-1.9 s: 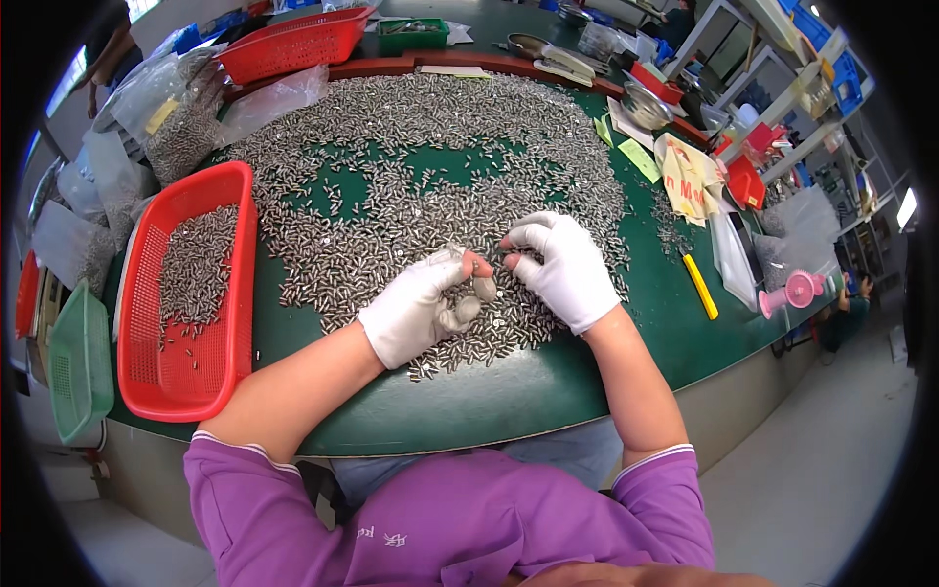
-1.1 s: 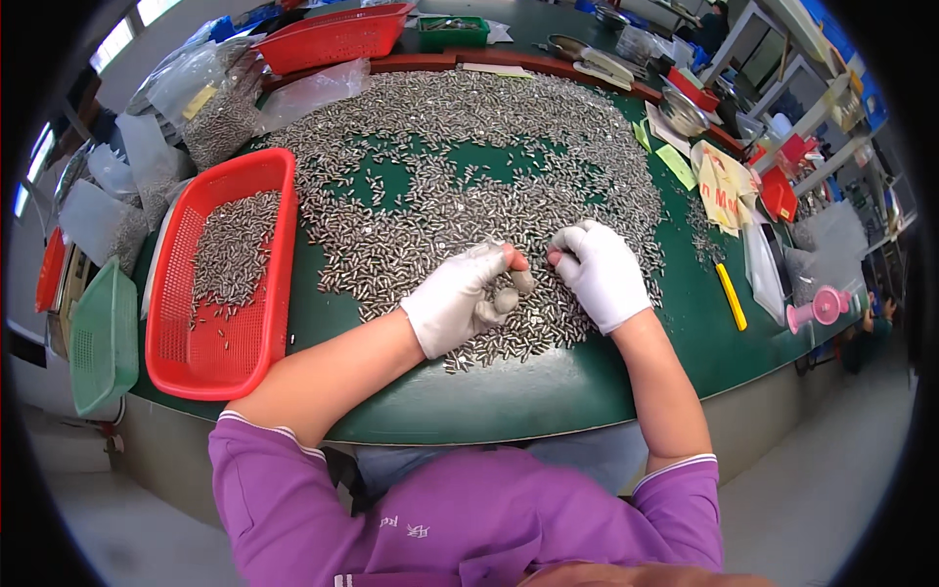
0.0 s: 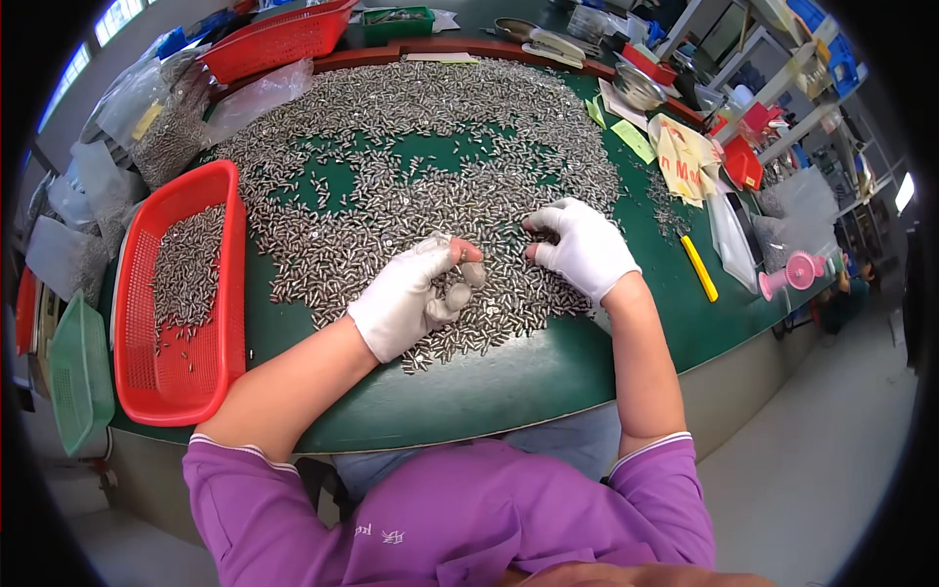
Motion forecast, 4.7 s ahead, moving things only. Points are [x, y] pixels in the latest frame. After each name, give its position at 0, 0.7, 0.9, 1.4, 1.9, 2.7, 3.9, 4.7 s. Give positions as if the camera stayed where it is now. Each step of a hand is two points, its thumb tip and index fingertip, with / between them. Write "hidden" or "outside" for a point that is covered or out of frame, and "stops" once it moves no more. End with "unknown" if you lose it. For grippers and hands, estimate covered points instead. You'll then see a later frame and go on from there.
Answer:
right hand: [534, 248]/[534, 229] [494, 242]/[491, 228] [492, 248]/[491, 235] [497, 257]/[494, 239] [492, 253]/[492, 238] [502, 238]/[506, 231] [495, 264]/[492, 243] [486, 253]/[477, 239]

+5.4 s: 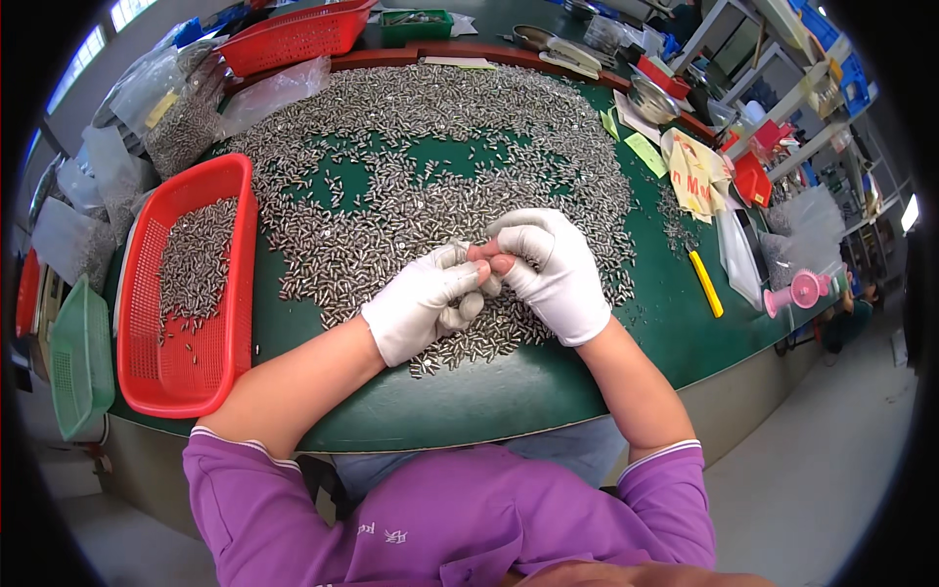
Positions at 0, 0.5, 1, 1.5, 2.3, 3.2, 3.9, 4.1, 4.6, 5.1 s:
left hand: [485, 262]/[497, 263] [480, 261]/[487, 268] [472, 249]/[487, 258] [481, 262]/[489, 260] [476, 252]/[485, 256] [481, 262]/[490, 265] stops
right hand: [491, 264]/[497, 247] [497, 270]/[500, 243] [511, 253]/[515, 245] [486, 267]/[486, 252] [512, 251]/[516, 243] [495, 267]/[491, 241] [506, 249]/[512, 239] [491, 268]/[507, 252] [523, 265]/[524, 243] [532, 264]/[534, 251]

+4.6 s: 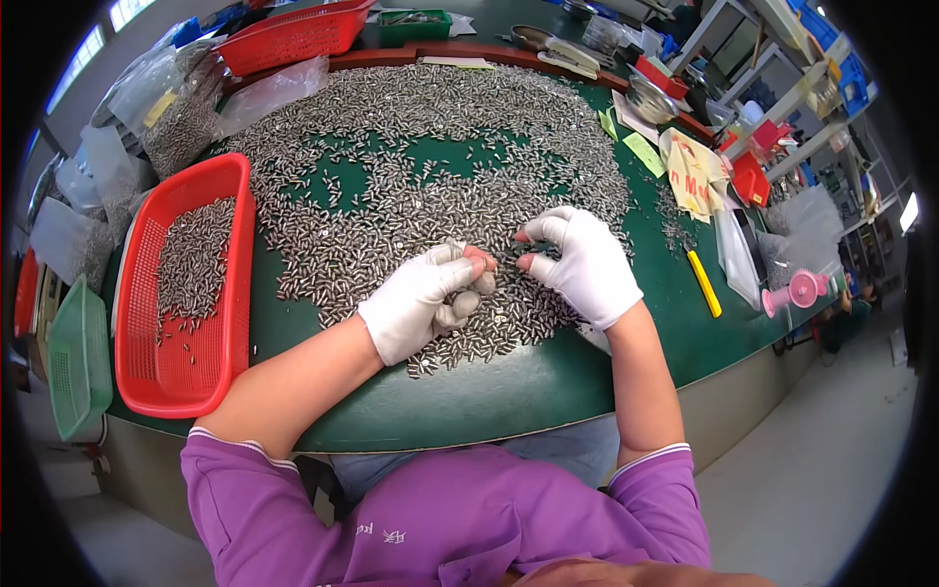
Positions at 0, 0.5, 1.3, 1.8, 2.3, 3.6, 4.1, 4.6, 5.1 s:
left hand: [479, 262]/[484, 263] [474, 261]/[480, 257] [483, 269]/[491, 264] [475, 255]/[483, 261] [480, 262]/[486, 265] [481, 265]/[485, 267] [460, 251]/[475, 267] [474, 258]/[481, 259] [482, 268]/[493, 268]
right hand: [523, 265]/[524, 243] [531, 264]/[534, 251] [496, 267]/[492, 250] [492, 265]/[492, 252] [495, 263]/[498, 247] [498, 262]/[487, 235] [517, 248]/[520, 235] [522, 236]/[526, 230] [486, 282]/[488, 256]

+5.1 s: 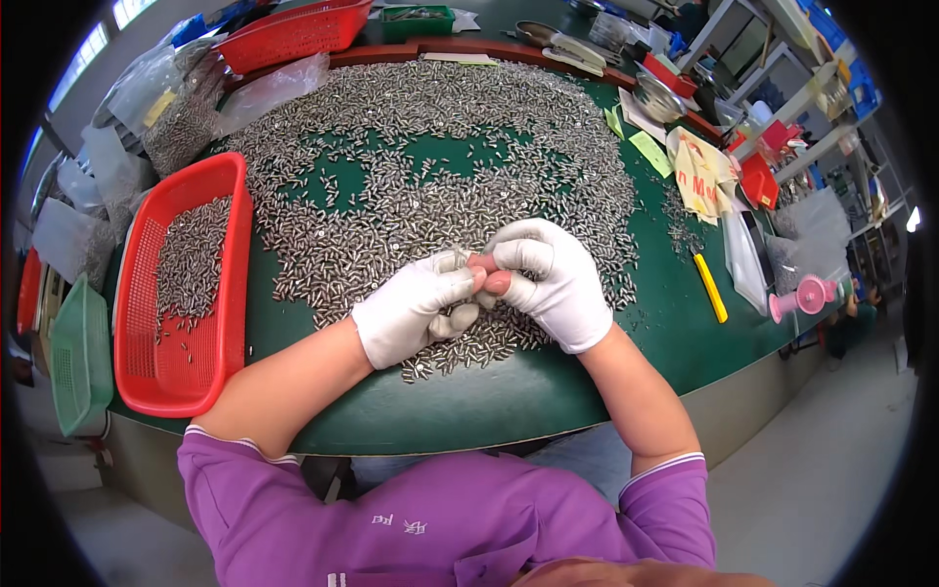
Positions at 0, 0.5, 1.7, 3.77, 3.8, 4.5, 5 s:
handful of small metal pieces: [450, 308] [451, 295] [449, 308] [454, 288] [453, 288] [469, 296] [462, 278]
left hand: [478, 271]/[491, 270] [472, 259]/[482, 269] [479, 268]/[483, 271] [468, 250]/[476, 265] [467, 250]/[476, 264] [483, 260]/[493, 272] [471, 239]/[487, 254]
right hand: [483, 286]/[486, 259] [509, 262]/[512, 251] [491, 282]/[497, 263] [517, 268]/[505, 233] [518, 260]/[507, 225] [480, 90]/[503, 69] [447, 152]/[444, 129]

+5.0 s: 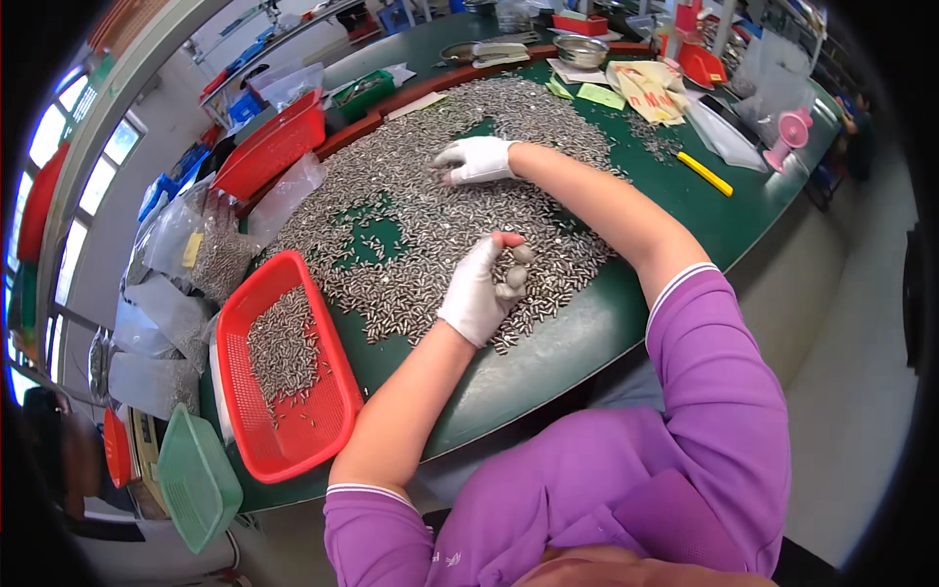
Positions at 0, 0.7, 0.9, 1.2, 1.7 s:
handful of small metal pieces: [503, 266] [478, 266] stops
large pile of small metal pieces: [440, 213] [479, 198] stops
left hand: [494, 233]/[513, 239] [465, 233]/[483, 239] stops
right hand: [444, 184]/[432, 169] [642, 265]/[652, 222] [633, 239]/[641, 215] [644, 186]/[647, 183] [667, 76]/[670, 74]

